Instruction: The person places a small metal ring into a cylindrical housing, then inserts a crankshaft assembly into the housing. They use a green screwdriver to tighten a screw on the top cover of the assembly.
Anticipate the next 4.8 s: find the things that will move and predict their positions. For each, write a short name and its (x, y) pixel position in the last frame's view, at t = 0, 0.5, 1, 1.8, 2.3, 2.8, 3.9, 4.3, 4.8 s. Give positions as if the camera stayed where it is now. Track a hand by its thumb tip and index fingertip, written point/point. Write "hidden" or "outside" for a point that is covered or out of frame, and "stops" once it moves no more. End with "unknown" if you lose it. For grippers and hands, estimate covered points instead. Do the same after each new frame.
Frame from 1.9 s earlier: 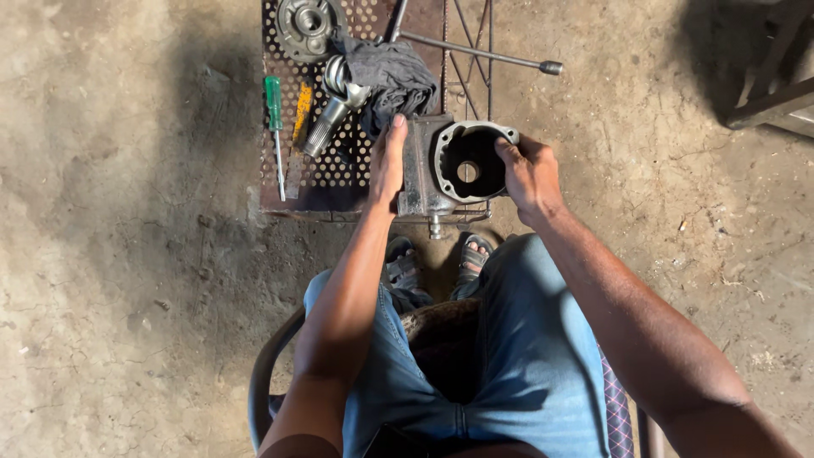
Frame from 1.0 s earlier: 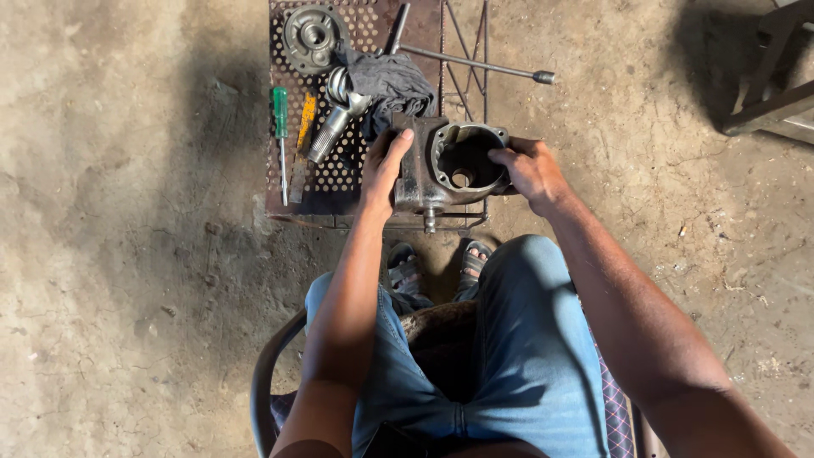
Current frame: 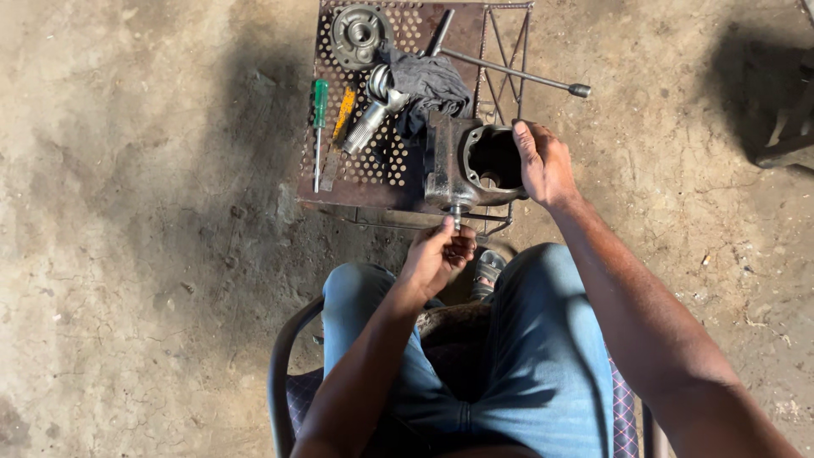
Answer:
gray cloth rag: (427, 85) (427, 85) (427, 85) (427, 85) (427, 85) (427, 85) outside (478, 2) (261, 56)
left hand: (450, 219)/(468, 235) (463, 220)/(454, 236) (459, 220)/(463, 232) (461, 223)/(464, 234) (467, 225)/(457, 236) (390, 189)/(396, 198) (440, 14)/(421, 1) outside (183, 34)/(200, 9)

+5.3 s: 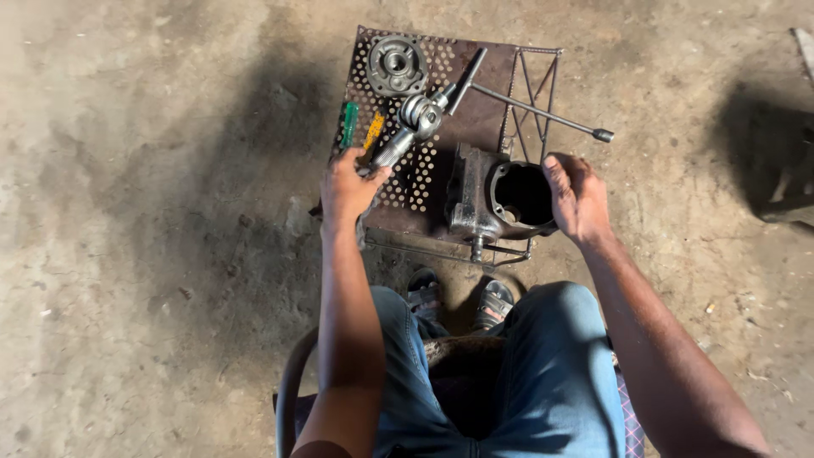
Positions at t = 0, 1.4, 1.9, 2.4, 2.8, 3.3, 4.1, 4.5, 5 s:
steel shaft with roller gear: (412, 126) (420, 95) (643, 127) (595, 157) (563, 167) (541, 172) stops
gray cloth rag: hidden hidden hidden (529, 55) (501, 95) stops
left hand: (388, 172)/(363, 152) (388, 153)/(365, 131) (511, 161)/(494, 112) (539, 63)/(530, 37) (474, 141)/(469, 130) (448, 226)/(439, 230) (475, 250)/(483, 262) (468, 240)/(482, 250) (483, 246)/(465, 251)
right hand: (548, 159)/(552, 157) (494, 20)/(497, 25) (788, 60)/(731, 96) (664, 88)/(630, 126) (599, 108)/(577, 138) (569, 127)/(553, 153) (577, 122)/(565, 146) (543, 195)/(545, 156) (537, 199)/(537, 160)

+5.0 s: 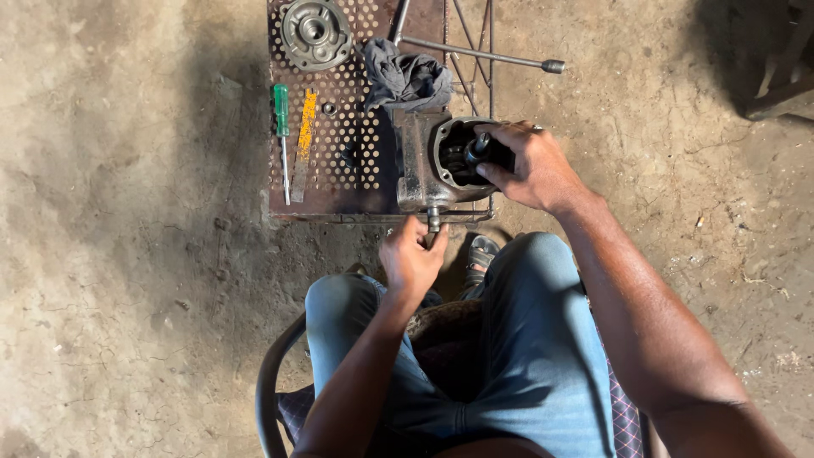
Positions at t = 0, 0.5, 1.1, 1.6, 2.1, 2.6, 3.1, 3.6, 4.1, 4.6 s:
left hand: (446, 226)/(428, 234) (445, 220)/(445, 231) (449, 219)/(442, 229) (442, 218)/(445, 230) (443, 219)/(429, 225) (442, 218)/(440, 226) (447, 218)/(435, 230) (452, 219)/(440, 234) (448, 216)/(441, 235) (443, 214)/(448, 230)
right hand: (488, 172)/(480, 129) (509, 168)/(496, 122) (501, 165)/(494, 123) stops

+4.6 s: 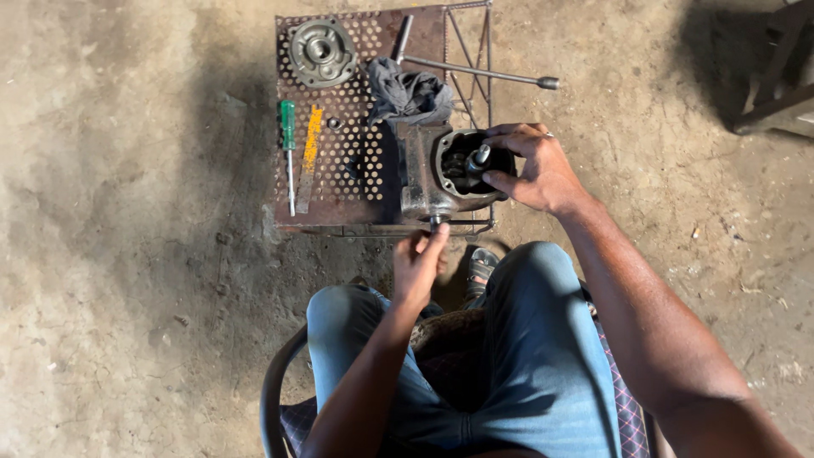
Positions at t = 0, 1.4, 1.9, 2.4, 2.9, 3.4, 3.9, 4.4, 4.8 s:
right hand: (492, 180)/(488, 143) (488, 182)/(486, 145) (488, 182)/(486, 146) (485, 175)/(487, 139) (486, 157)/(489, 141) (496, 156)/(496, 125) (482, 159)/(484, 141) stops

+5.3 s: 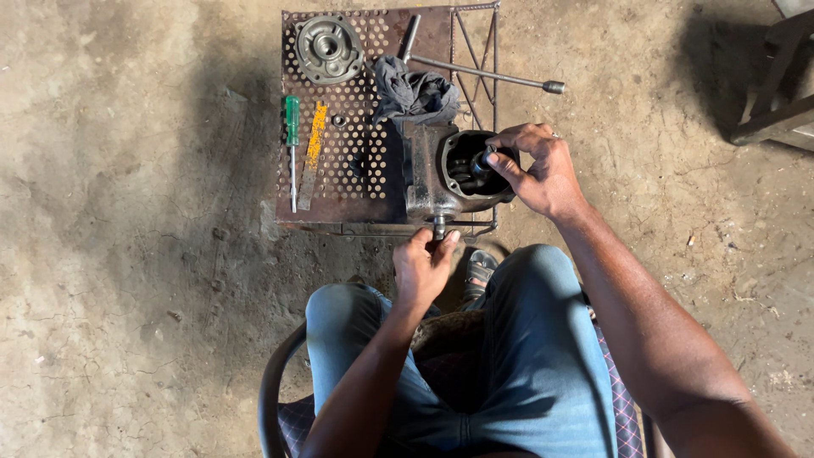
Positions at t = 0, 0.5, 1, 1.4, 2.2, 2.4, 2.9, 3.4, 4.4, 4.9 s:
left hand: (454, 234)/(446, 243) (452, 231)/(445, 242) (437, 228)/(456, 246) (447, 231)/(454, 244) stops

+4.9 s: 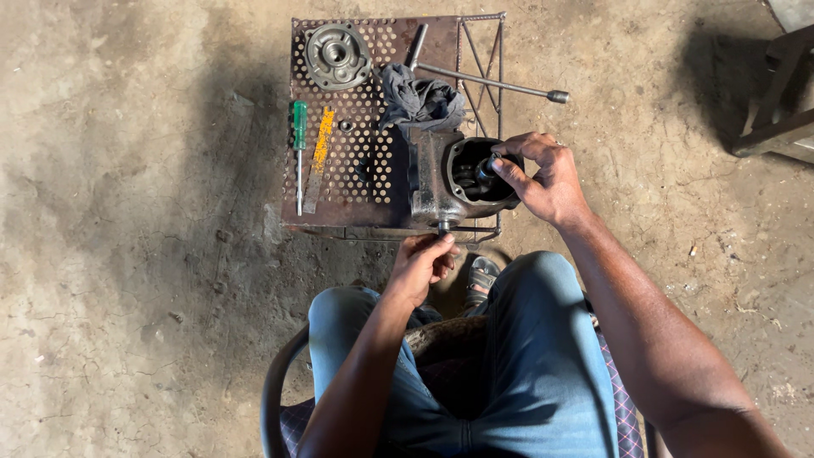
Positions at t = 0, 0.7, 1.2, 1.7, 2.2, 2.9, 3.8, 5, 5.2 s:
left hand: (451, 239)/(453, 251) (453, 238)/(454, 247) (449, 238)/(456, 249) (437, 229)/(436, 233) (380, 198)/(378, 198) (349, 121)/(342, 115) (401, 182)/(391, 161) (348, 78)/(347, 90) (347, 78)/(337, 87)
right hand: (496, 167)/(498, 149) (498, 166)/(497, 149) (499, 165)/(499, 148) (522, 143)/(521, 138) (529, 136)/(534, 134) stops

